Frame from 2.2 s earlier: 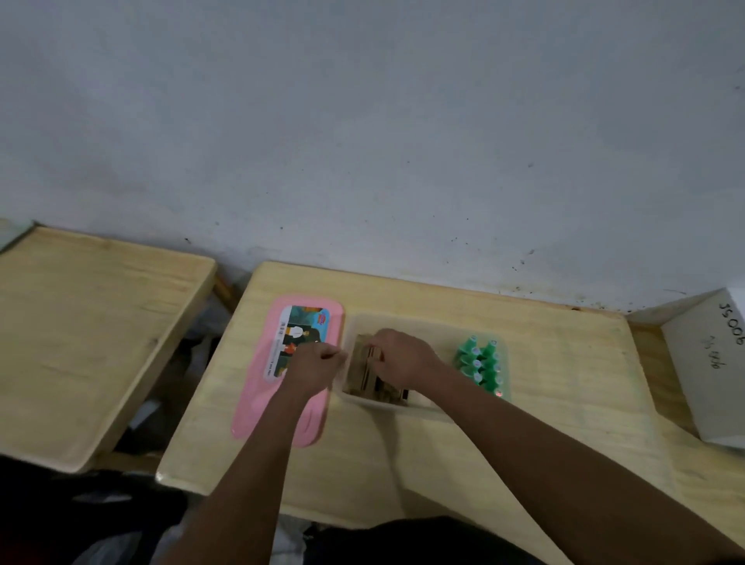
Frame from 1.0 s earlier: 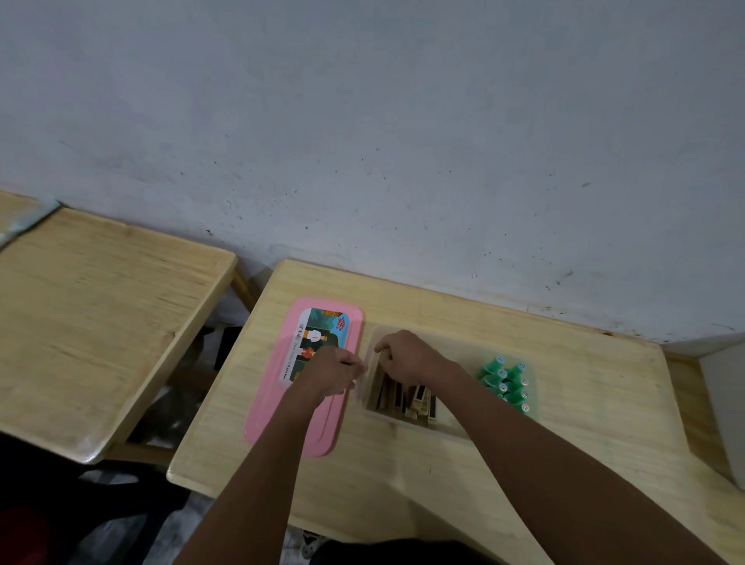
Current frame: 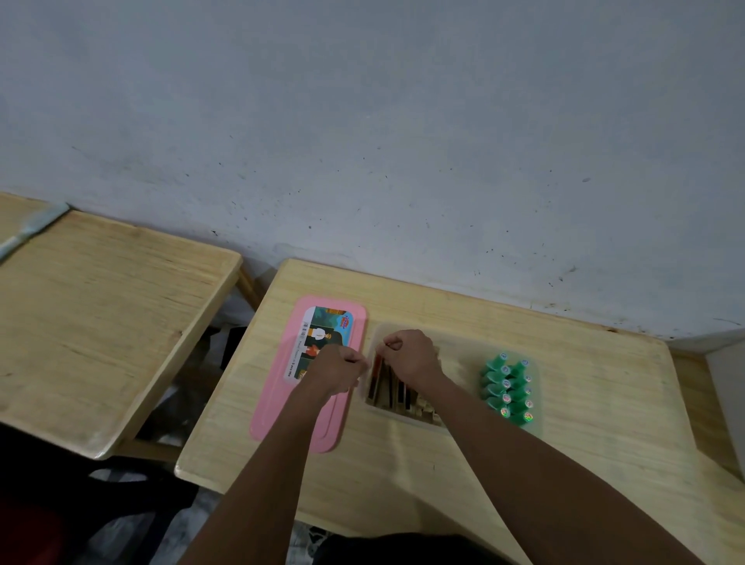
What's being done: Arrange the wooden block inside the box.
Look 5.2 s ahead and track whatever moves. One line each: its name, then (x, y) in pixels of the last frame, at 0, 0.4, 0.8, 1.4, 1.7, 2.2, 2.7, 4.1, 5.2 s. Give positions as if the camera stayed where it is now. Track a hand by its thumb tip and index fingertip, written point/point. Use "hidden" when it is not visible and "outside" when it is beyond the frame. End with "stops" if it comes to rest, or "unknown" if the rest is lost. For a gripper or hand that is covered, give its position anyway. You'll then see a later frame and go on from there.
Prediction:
right hand: (381, 344)/(382, 348) (383, 344)/(387, 357) (393, 359)/(392, 356) (384, 356)/(384, 349) (384, 346)/(387, 343) (382, 339)/(388, 341) (385, 346)/(388, 360) (429, 392)/(432, 378) (382, 382)/(390, 393)

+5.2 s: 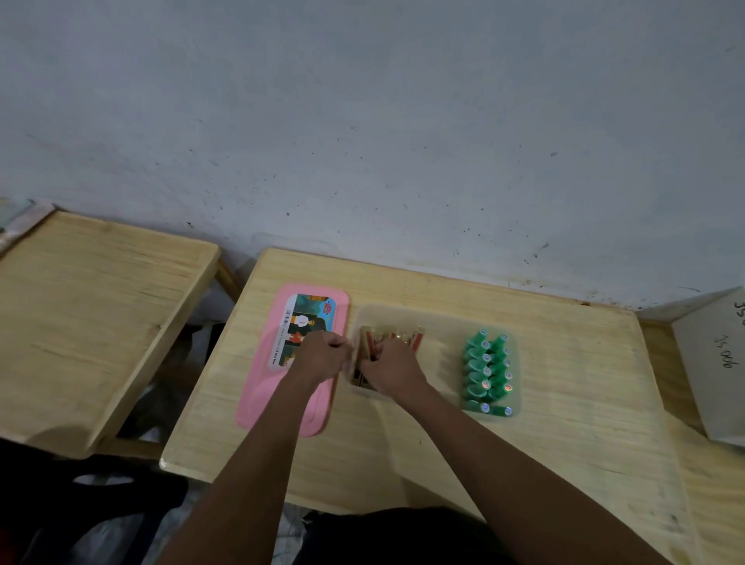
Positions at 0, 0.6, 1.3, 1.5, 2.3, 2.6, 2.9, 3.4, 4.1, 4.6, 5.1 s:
wooden block with red and black stripe: (413, 347) (409, 357) (389, 345) (388, 345) (389, 354) (389, 363) (390, 355) (388, 362) stops
wooden block with red and black stripe: hidden hidden (416, 341) (416, 341) (416, 341) (416, 341) (416, 341) (415, 360) (417, 359) (424, 352) (398, 356)
wooden block with red and black stripe: hidden hidden hidden hidden hidden (405, 344) (405, 347) (405, 360) stops
right hand: (366, 363)/(374, 372) (409, 349)/(428, 343) (374, 353)/(382, 343) (371, 358)/(367, 354) (381, 363)/(394, 360) (401, 355)/(411, 377) (379, 367)/(384, 380) (416, 356)/(416, 358) (420, 370)/(410, 378) (427, 351)/(422, 364) (403, 346)/(396, 370)

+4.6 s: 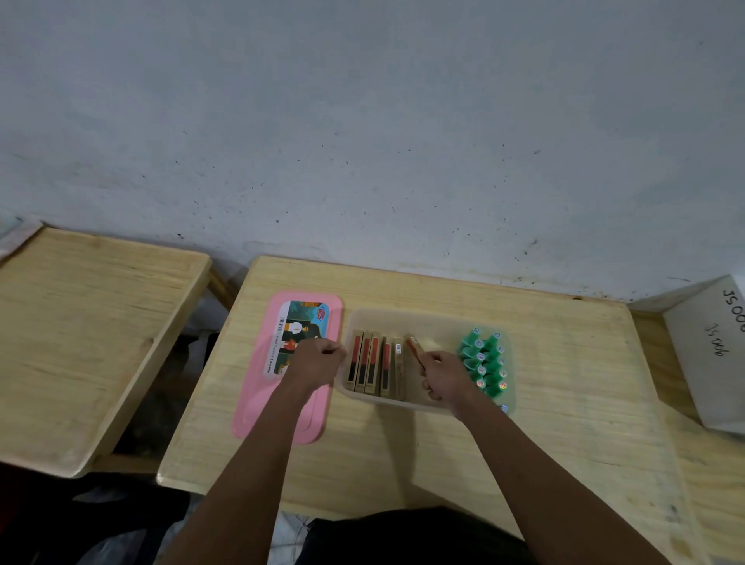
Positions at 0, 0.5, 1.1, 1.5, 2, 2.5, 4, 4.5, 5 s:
wooden block with red and black stripe: (418, 354) (392, 359) (389, 370) stops
wooden block with red and black stripe: (398, 368) (398, 368) (400, 365) (400, 361) (403, 360) (415, 358) (392, 364) stops
right hand: (421, 353)/(417, 366) (397, 349)/(391, 373) (401, 353)/(404, 367) (396, 373)/(405, 383) (395, 375)/(411, 386) (426, 365)/(414, 368) (387, 367)/(385, 374) (385, 362)/(384, 359) (398, 362)/(397, 368)

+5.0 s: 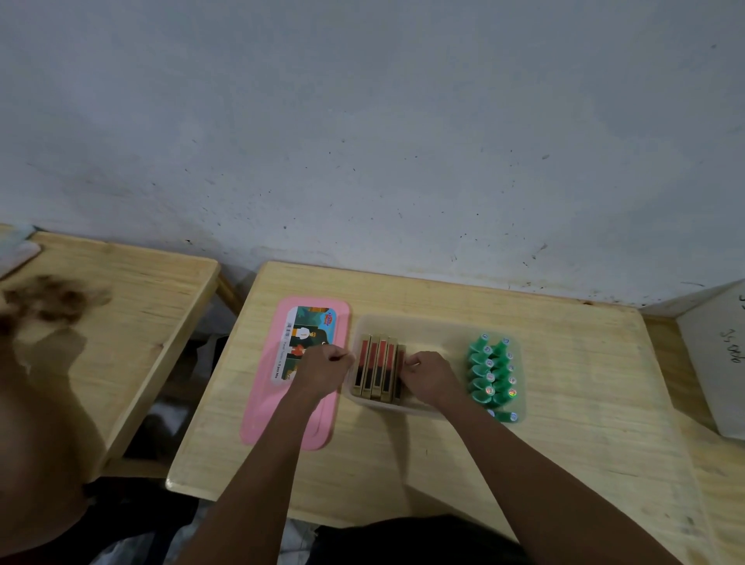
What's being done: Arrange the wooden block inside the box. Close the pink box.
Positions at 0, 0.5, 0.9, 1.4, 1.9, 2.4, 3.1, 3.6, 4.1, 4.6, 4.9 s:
pink lid with picture label: (297, 372) (297, 372) (297, 372) (297, 372) (306, 379) (363, 271) (437, 365) stops
left hand: (348, 356)/(350, 357) (349, 356)/(353, 360) (351, 355)/(352, 360) (302, 365)/(264, 365) (278, 387)/(263, 392) (336, 297)/(328, 296) (342, 338)/(342, 338) (362, 357)/(352, 359) (365, 358)/(355, 356) (376, 362)/(366, 325) (394, 356)/(373, 317)
right hand: (405, 368)/(404, 374) (384, 351)/(379, 343) (394, 358)/(394, 351) (409, 364)/(398, 363) (394, 410)/(392, 409) (410, 336)/(402, 340) (525, 354)/(519, 343) (503, 345)/(509, 361) (511, 363)/(510, 365) (490, 357)/(495, 327) (483, 350)/(490, 330)

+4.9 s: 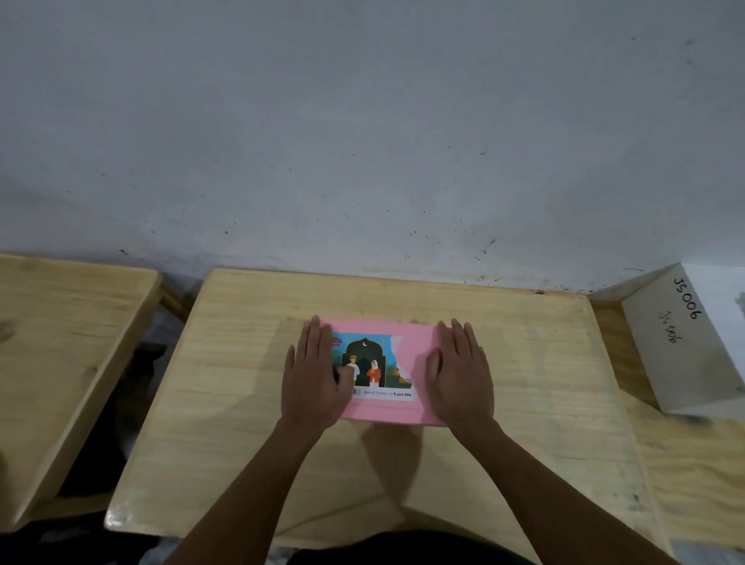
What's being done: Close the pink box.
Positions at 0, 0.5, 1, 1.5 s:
pink lid with picture label: (390, 372) (389, 372) (400, 332) (401, 297)
clear plastic box: hidden hidden (400, 339) (401, 294)
left hand: (347, 363)/(325, 323) (339, 354)/(325, 325) (321, 309)/(330, 326) (329, 279)/(338, 291)
right hand: (437, 350)/(445, 328) (441, 350)/(465, 327) (473, 326)/(473, 312) (467, 292)/(468, 282)

